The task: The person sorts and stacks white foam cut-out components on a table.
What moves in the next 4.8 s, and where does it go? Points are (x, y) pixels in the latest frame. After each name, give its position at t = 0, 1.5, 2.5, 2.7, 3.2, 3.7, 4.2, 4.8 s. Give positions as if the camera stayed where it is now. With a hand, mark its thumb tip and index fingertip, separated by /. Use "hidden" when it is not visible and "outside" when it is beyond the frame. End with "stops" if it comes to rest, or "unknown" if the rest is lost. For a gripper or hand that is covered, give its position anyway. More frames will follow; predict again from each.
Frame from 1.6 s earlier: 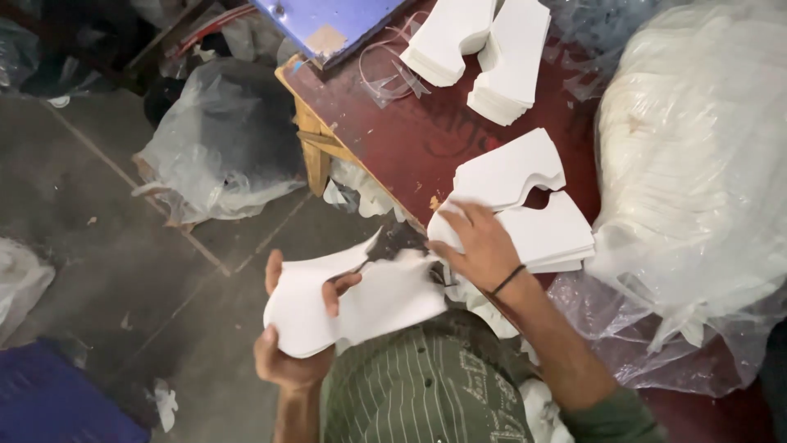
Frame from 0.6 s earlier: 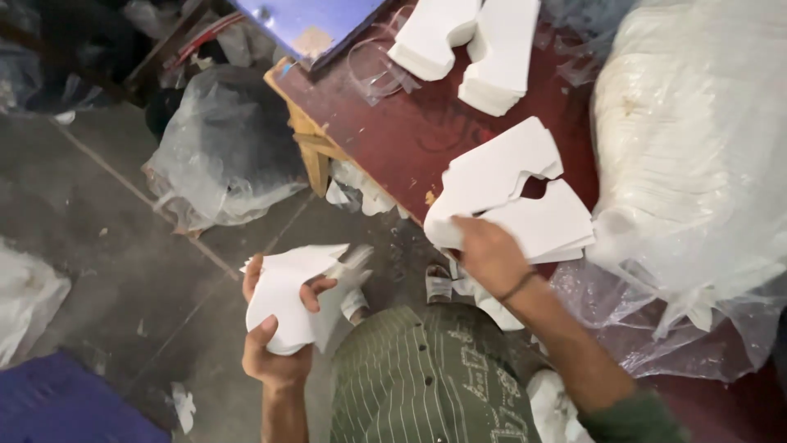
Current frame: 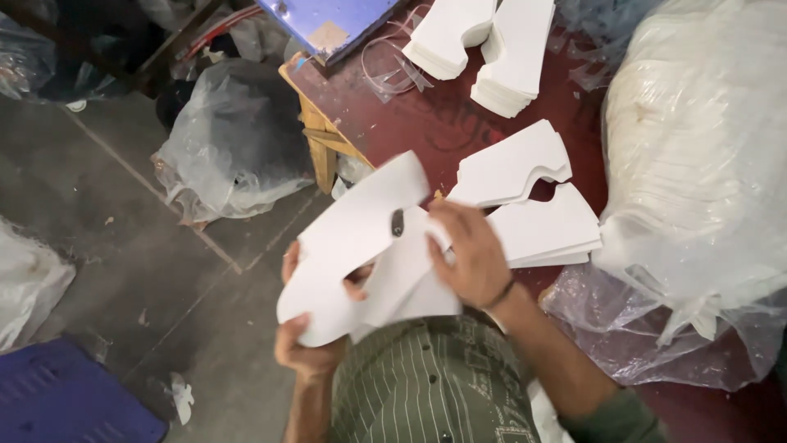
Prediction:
bundle of white foam cut-outs: (338, 289) (342, 276) (314, 262) (312, 278) (325, 280) (364, 269) (364, 273) (357, 265)
white foam cut-out: hidden hidden (514, 200) (547, 229) hidden hidden hidden hidden
left hand: (303, 313)/(305, 235) (294, 277)/(312, 225) (283, 296)/(284, 230) (308, 300)/(291, 229) (282, 301)/(292, 232) (317, 277)/(329, 227) (341, 283)/(339, 231) (334, 289)/(335, 230)
right hand: (426, 246)/(431, 215) (463, 226)/(461, 215) (499, 251)/(488, 227) (494, 259)/(492, 248) (464, 233)/(466, 212) (469, 239)/(469, 214) (473, 229)/(470, 223) (451, 259)/(445, 245)

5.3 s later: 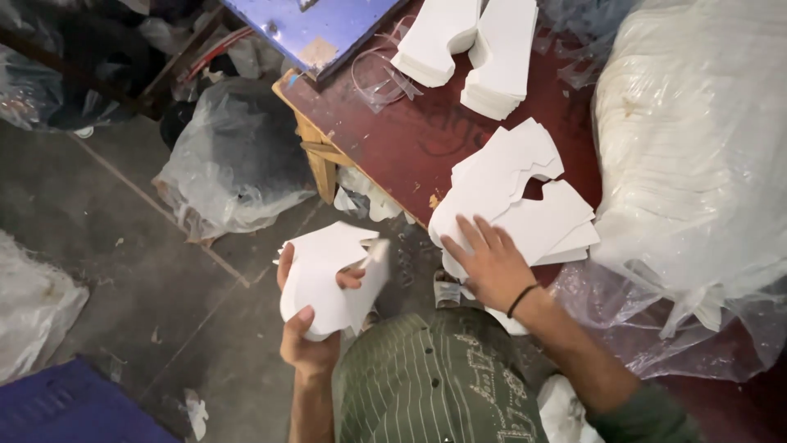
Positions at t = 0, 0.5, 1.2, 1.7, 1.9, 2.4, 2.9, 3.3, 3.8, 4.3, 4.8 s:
bundle of white foam cut-outs: (322, 276) (360, 279) (348, 282) (353, 286) (334, 279) (352, 286) (332, 278) (351, 290) (342, 288) (313, 291) (346, 290)
white foam cut-out: (507, 199) (415, 255) hidden hidden hidden hidden hidden hidden hidden hidden hidden
white foam cut-out: hidden hidden (499, 200) (402, 252) hidden hidden hidden hidden hidden hidden hidden
white foam cut-out: hidden hidden hidden hidden (500, 200) (372, 255) hidden hidden hidden hidden hidden
white foam cut-out: hidden hidden hidden hidden hidden hidden (500, 199) (550, 194) hidden hidden hidden
white foam cut-out: hidden hidden hidden hidden hidden hidden hidden hidden (502, 200) (580, 240) hidden
left hand: (309, 311)/(293, 240) (365, 319)/(355, 241) (322, 308)/(313, 243) (345, 303)/(328, 244) (294, 309)/(297, 245) (347, 312)/(335, 239) (321, 315)/(304, 243) (352, 316)/(331, 248) (306, 312)/(311, 248) (294, 320)/(287, 252) (316, 316)/(324, 244)
right hand: (468, 269)/(451, 237) (383, 293)/(389, 262) (462, 230)/(462, 217) (416, 284)/(410, 270) (471, 248)/(463, 229) (395, 261)/(400, 235) (463, 231)/(459, 213) (534, 215)/(531, 211) (444, 232)/(447, 217) (631, 209)/(617, 207) (440, 239)/(443, 219)

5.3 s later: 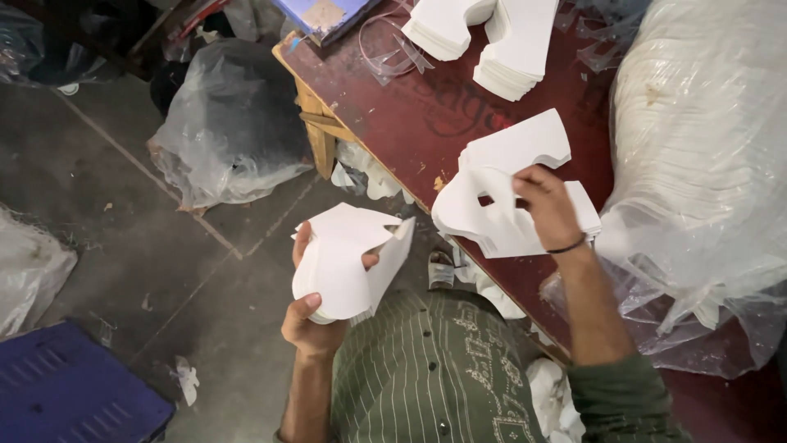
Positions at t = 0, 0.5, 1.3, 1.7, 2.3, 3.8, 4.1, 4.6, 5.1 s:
bundle of white foam cut-outs: (344, 258) (366, 264) (348, 258) (321, 275) (349, 267) (330, 271) (347, 265) (365, 264) (304, 265)
white foam cut-out: (507, 194) (539, 196) hidden hidden hidden hidden hidden hidden hidden
white foam cut-out: hidden hidden hidden (508, 183) (554, 167) hidden hidden hidden hidden
white foam cut-out: hidden hidden hidden hidden hidden (508, 184) (504, 183) (468, 218) hidden
left hand: (315, 298)/(306, 220) (352, 298)/(345, 219) (353, 294)/(336, 217) (295, 294)/(294, 232) (333, 286)/(321, 223) (311, 295)/(307, 232) (316, 294)/(314, 232) (353, 290)/(338, 223) (287, 289)/(274, 226)
right hand: (508, 186)/(500, 189) (519, 228)/(513, 219) (368, 277)/(370, 261) (462, 215)/(461, 195) (525, 194)/(534, 173) (457, 219)/(458, 203) (472, 201)/(469, 200) (421, 266)/(425, 243) (521, 203)/(504, 187)

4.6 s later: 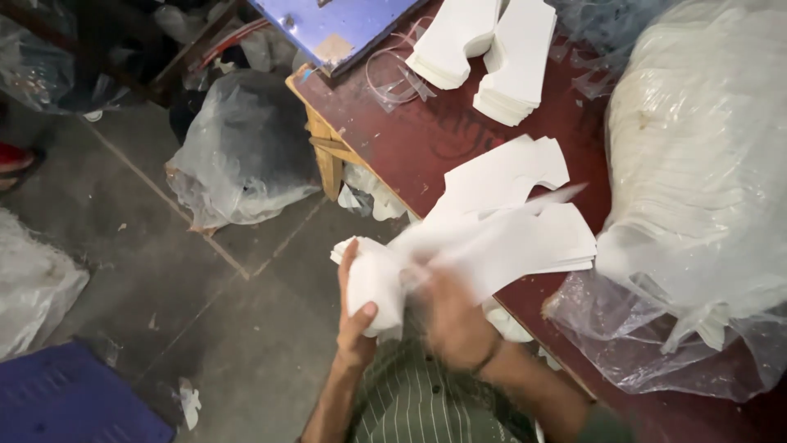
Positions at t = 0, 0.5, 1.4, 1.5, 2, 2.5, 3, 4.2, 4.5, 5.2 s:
bundle of white foam cut-outs: (373, 283) (314, 282) (342, 266) (366, 271) (317, 279) (364, 292) (364, 283) (346, 285) stops
white foam cut-out: hidden hidden (511, 192) (438, 243) hidden hidden hidden hidden hidden hidden
white foam cut-out: hidden hidden hidden hidden hidden hidden hidden (506, 209) (561, 208) (359, 282)
left hand: (361, 307)/(347, 243) (298, 305)/(287, 244) (326, 296)/(313, 236) (359, 296)/(339, 236) (310, 313)/(293, 245) (311, 310)/(332, 246) (335, 304)/(333, 248) (313, 309)/(316, 251) (320, 304)/(317, 242) (342, 322)/(329, 244)
right hand: (427, 286)/(431, 264) (525, 226)/(509, 211) (483, 242)/(488, 222) (414, 305)/(414, 273) (516, 251)/(509, 235) (456, 235)/(462, 213) (461, 240)/(466, 226) (479, 234)/(471, 219) (569, 220)/(563, 213) (373, 319)/(376, 280)

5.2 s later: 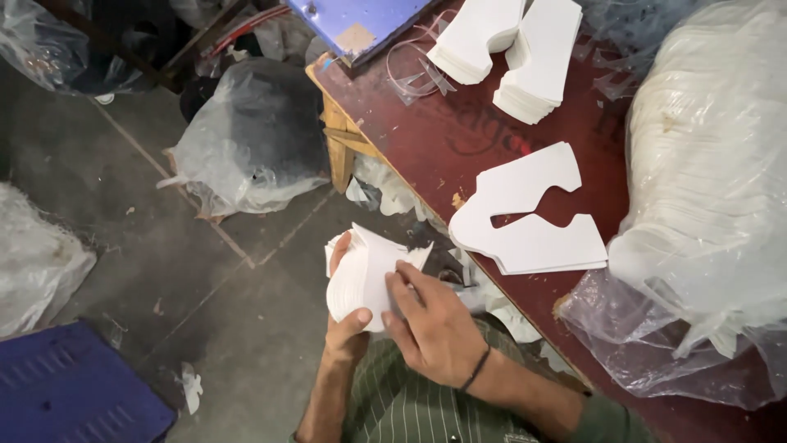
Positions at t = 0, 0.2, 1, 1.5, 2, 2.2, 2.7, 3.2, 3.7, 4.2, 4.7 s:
bundle of white foam cut-outs: (366, 276) (354, 276) (373, 266) (340, 269) (365, 286) (360, 276) (364, 275) (350, 283) (370, 287) (421, 304) (481, 270)
white foam cut-out: (523, 212) (523, 212) (453, 240) hidden hidden hidden hidden hidden hidden hidden hidden
white foam cut-out: hidden hidden hidden hidden (522, 212) (520, 212) (421, 249) hidden hidden hidden hidden
white foam cut-out: hidden hidden hidden hidden hidden hidden (495, 212) (495, 212) (434, 242) hidden hidden
left hand: (358, 312)/(345, 234) (328, 309)/(331, 234) (379, 294)/(356, 228) (320, 303)/(303, 237) (333, 314)/(340, 240) (321, 314)/(331, 243) (344, 305)/(335, 235) (301, 315)/(323, 243) (363, 334)/(344, 242) (443, 404)/(450, 287) (510, 419)/(425, 246)
right hand: (389, 311)/(394, 272) (420, 282)/(426, 243) (422, 298)/(415, 282) (499, 248)/(489, 236) (432, 243)/(445, 211) (475, 249)/(473, 226) (415, 308)/(415, 305) (420, 284)/(418, 243) (391, 301)/(396, 287) (423, 268)/(385, 239) (519, 255)/(516, 201)

